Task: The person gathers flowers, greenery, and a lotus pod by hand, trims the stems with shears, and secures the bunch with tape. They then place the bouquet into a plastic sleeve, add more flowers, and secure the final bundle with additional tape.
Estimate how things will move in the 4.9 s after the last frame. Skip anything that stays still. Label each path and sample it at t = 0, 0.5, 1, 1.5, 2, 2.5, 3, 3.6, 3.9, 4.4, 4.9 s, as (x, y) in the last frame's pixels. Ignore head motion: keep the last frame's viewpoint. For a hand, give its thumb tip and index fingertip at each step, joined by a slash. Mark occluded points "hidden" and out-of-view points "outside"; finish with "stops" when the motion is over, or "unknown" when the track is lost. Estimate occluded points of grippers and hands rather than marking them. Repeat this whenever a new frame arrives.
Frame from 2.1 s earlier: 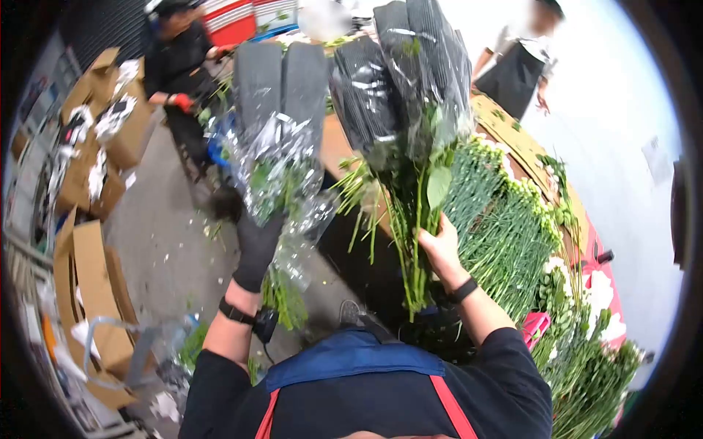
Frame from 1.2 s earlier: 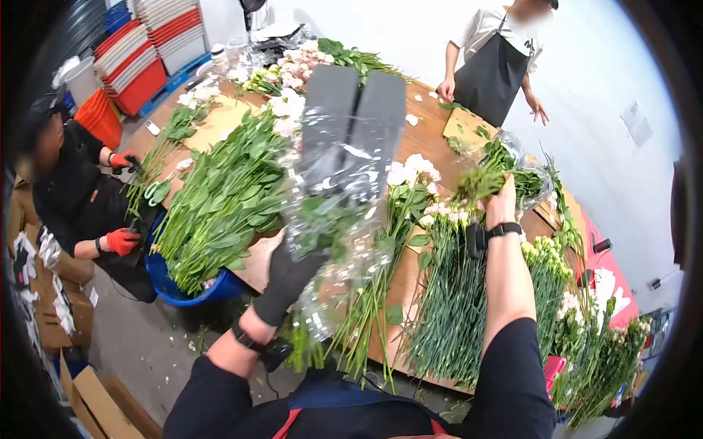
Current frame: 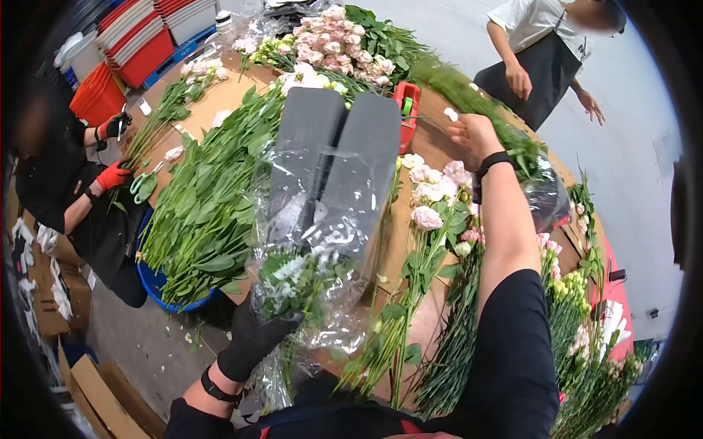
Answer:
large plastic-wrapped rose bunch with dark collar: (505, 140) (503, 158) stops
plastic-wrapped rose bunch with twin grey collars: (313, 241) (398, 205) (586, 203) (632, 291) stops
bouquet of green ball dianthus and white flowers: hidden hidden hidden hidden hidden hidden hidden (577, 386) (577, 386) (583, 385) (580, 403)
left hand: (298, 319)/(286, 289) (390, 282)/(392, 253) (345, 339)/(357, 293) (370, 405)/(376, 368) outside outside outside outside (559, 437)/(564, 431) (563, 425)/(566, 419) (594, 408)/(592, 405)
right hand: (457, 118)/(454, 115) (340, 390)/(336, 360) (571, 219)/(569, 217) (501, 345)/(505, 298) outside outside outside outside (567, 432)/(567, 430) (581, 409)/(581, 406) (578, 429)/(584, 419)

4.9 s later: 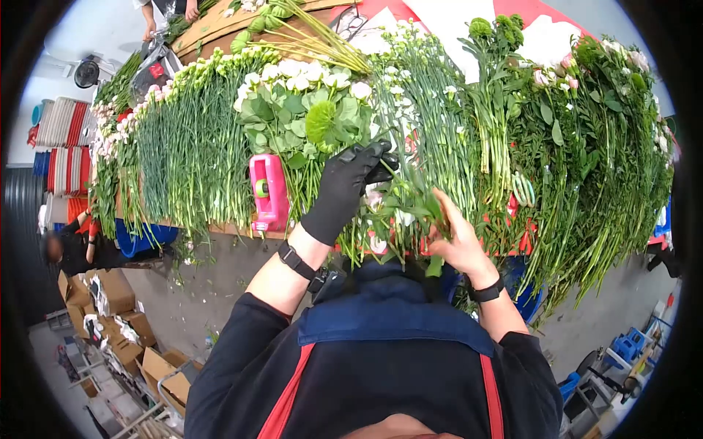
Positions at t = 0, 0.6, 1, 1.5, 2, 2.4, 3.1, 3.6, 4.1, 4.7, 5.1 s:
bouquet of green ball dianthus and white flowers: (368, 156) (316, 150) (354, 175) (320, 169) (323, 163) (363, 204) (406, 287) (405, 279) (364, 242) (295, 198) (298, 204)
left hand: (373, 150)/(385, 145) (268, 145)/(289, 137) (320, 174)/(350, 168) (269, 174)/(296, 164) (271, 171)/(303, 162) (333, 240)/(346, 229) (384, 299)/(397, 281) (366, 292)/(395, 262) (372, 266)/(387, 246) (296, 209)/(313, 204) (319, 214)/(338, 215)
right hand: (428, 232)/(432, 196) (468, 254)/(471, 248) (390, 279)/(414, 242) (426, 276)/(424, 269) (429, 266)/(427, 277) (378, 268)/(375, 254) (374, 316)/(398, 269) (400, 294)/(413, 256) (342, 284)/(360, 229) (383, 257)/(387, 258) (405, 161)/(412, 158)

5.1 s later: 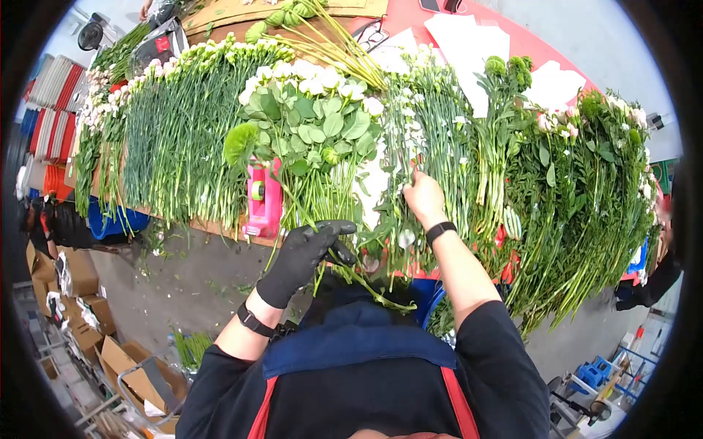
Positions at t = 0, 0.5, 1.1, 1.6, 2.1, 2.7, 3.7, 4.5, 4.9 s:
bouquet of green ball dianthus and white flowers: (302, 214) (342, 212) (277, 218) (218, 235) (221, 224) (265, 214) (145, 225) (120, 197) (126, 175)
white spray carnation stem: (415, 159) (437, 193) (282, 212) (222, 232) (224, 216) hidden hidden hidden hidden
leafy white rose stem: hidden hidden hidden (315, 149) (322, 156) (263, 202) (141, 217) (117, 191) (123, 167)
left hand: (333, 229)/(349, 231) (364, 221)/(380, 217) (301, 239)/(328, 228) (245, 260)/(266, 248) (244, 245)/(269, 236) (277, 233)/(295, 224) (156, 242)/(162, 260) (123, 208)/(131, 204) (130, 182)/(147, 177)
right hand: (409, 184)/(416, 182) (440, 254)/(443, 253) (369, 228)/(370, 229) (309, 180)/(320, 183) (347, 229)/(348, 222) (316, 270)/(319, 262) (188, 302)/(186, 286) (230, 151)/(239, 151) (183, 206)/(184, 202)

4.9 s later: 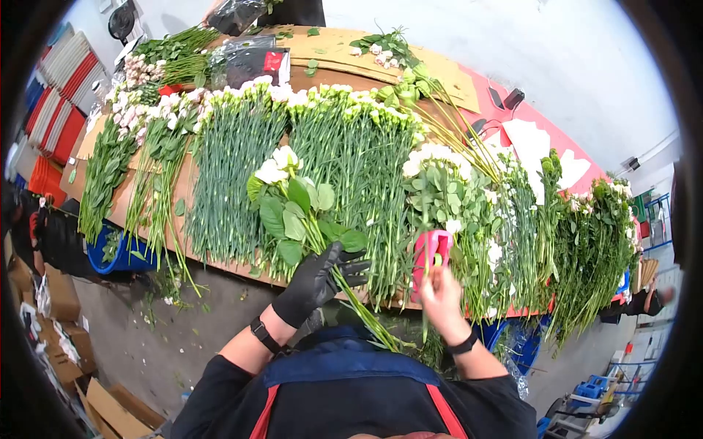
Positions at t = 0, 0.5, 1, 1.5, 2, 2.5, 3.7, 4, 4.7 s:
bouquet of green ball dianthus and white flowers: (308, 230) (327, 196) (326, 188) (312, 198) (265, 260) (308, 325) (364, 384) (334, 367) (159, 351)
leafy white rose stem: (301, 217) (319, 186) (317, 180) (305, 189) (261, 247) (302, 310) (360, 375) (324, 355) (150, 353)
green lotus pod on long stem: hidden (454, 116) (431, 123) (435, 126) (303, 241) (337, 331) (391, 385) (366, 374) (160, 351)
left hand: (335, 244)/(356, 241) (353, 213)/(363, 211) (356, 211)/(364, 211) (346, 223)/(358, 222) (290, 300)/(308, 298) (326, 375)/(340, 364) (373, 426)/(382, 424) (344, 417)/(358, 408) (185, 370)/(201, 381)
right hand: (424, 278)/(428, 274) (469, 159)/(467, 161) (461, 156)/(464, 153) (482, 209)/(482, 206) (321, 345)/(329, 342) (351, 345)/(357, 316) (352, 432)/(355, 424) (338, 425)/(333, 414) (228, 412)/(235, 408)

